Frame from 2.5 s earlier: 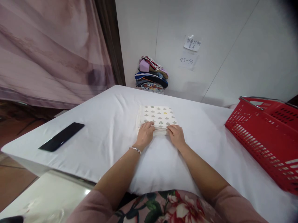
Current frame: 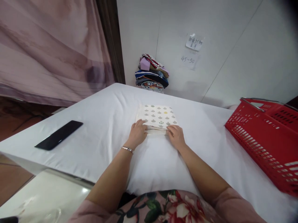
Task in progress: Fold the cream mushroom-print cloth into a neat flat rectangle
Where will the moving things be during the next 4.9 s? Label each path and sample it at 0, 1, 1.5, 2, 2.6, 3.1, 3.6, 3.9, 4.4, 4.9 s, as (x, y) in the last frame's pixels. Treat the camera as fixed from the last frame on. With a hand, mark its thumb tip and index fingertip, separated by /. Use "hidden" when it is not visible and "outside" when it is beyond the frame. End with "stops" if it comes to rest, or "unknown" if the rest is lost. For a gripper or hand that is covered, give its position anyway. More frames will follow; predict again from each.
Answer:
left hand: (143, 132)/(147, 131) (146, 129)/(148, 123) (144, 129)/(150, 128) (156, 133)/(158, 124) (157, 134)/(160, 127) (149, 126)/(149, 130) (141, 125)/(141, 120) (140, 124)/(139, 119) (141, 125)/(139, 121) (143, 127)/(141, 128)
right hand: (168, 131)/(166, 128) (168, 131)/(166, 129) (168, 131)/(166, 128) (168, 131)/(166, 128) (165, 134)/(163, 126) (165, 136)/(161, 128) (165, 136)/(161, 128) (171, 129)/(169, 126) (173, 128)/(173, 124) (165, 135)/(163, 127)

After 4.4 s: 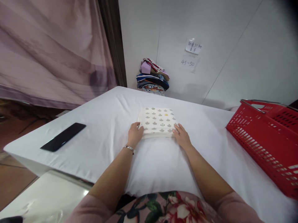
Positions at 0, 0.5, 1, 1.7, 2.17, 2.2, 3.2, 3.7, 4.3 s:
left hand: (142, 127)/(140, 123) (144, 129)/(142, 130) (144, 128)/(141, 125) (148, 130)/(145, 128) (149, 131)/(145, 130) (149, 131)/(145, 130) (150, 131)/(146, 131) (150, 128)/(148, 125) (146, 126)/(147, 127)
right hand: (174, 130)/(174, 126) (165, 137)/(163, 129) (169, 135)/(170, 127) (173, 133)/(175, 124) (176, 132)/(179, 123) (176, 132)/(180, 123) (163, 140)/(160, 133) (162, 144)/(158, 136) (157, 148)/(152, 140)

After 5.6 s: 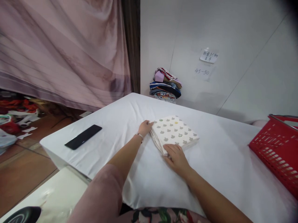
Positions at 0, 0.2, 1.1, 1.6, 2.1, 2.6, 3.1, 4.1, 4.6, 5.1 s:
cream mushroom-print cloth: (173, 133) (174, 132) (174, 132) (172, 131) (176, 134) (177, 134) (176, 135) (176, 138) (175, 141) (173, 141)
left hand: (153, 123)/(150, 122) (153, 129)/(156, 126) (155, 131)/(157, 131) (151, 136)/(157, 133) (171, 152)/(171, 150) (164, 139)/(166, 136) (163, 130)/(158, 127) (163, 133)/(160, 127) (164, 132)/(161, 128) (164, 131)/(163, 133)
right hand: (165, 156)/(162, 147) (164, 153)/(163, 147) (167, 151)/(163, 148) (167, 157)/(161, 147) (203, 160)/(191, 152) (177, 154)/(177, 142) (180, 150)/(177, 142) (170, 123)/(169, 120) (158, 122)/(160, 121) unknown

